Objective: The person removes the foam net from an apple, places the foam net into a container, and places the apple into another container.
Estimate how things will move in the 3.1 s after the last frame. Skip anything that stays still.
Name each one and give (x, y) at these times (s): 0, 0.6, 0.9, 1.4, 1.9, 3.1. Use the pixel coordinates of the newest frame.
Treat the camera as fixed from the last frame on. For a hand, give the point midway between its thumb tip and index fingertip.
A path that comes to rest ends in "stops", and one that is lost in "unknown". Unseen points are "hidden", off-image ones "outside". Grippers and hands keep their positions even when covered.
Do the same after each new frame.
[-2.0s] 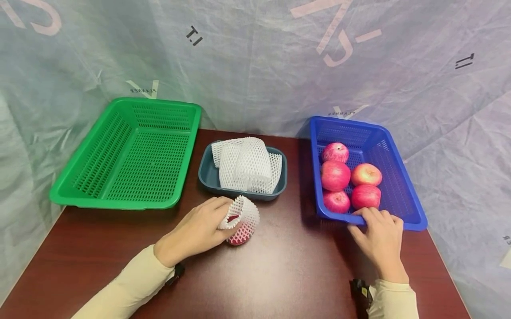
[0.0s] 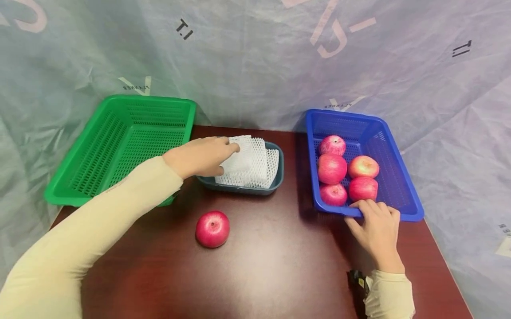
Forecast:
red apple: (212, 229) (212, 229) (214, 230) (232, 225) (311, 186) (339, 189)
left hand: (231, 164) (224, 217) (222, 235) (238, 228) (315, 191) (306, 185)

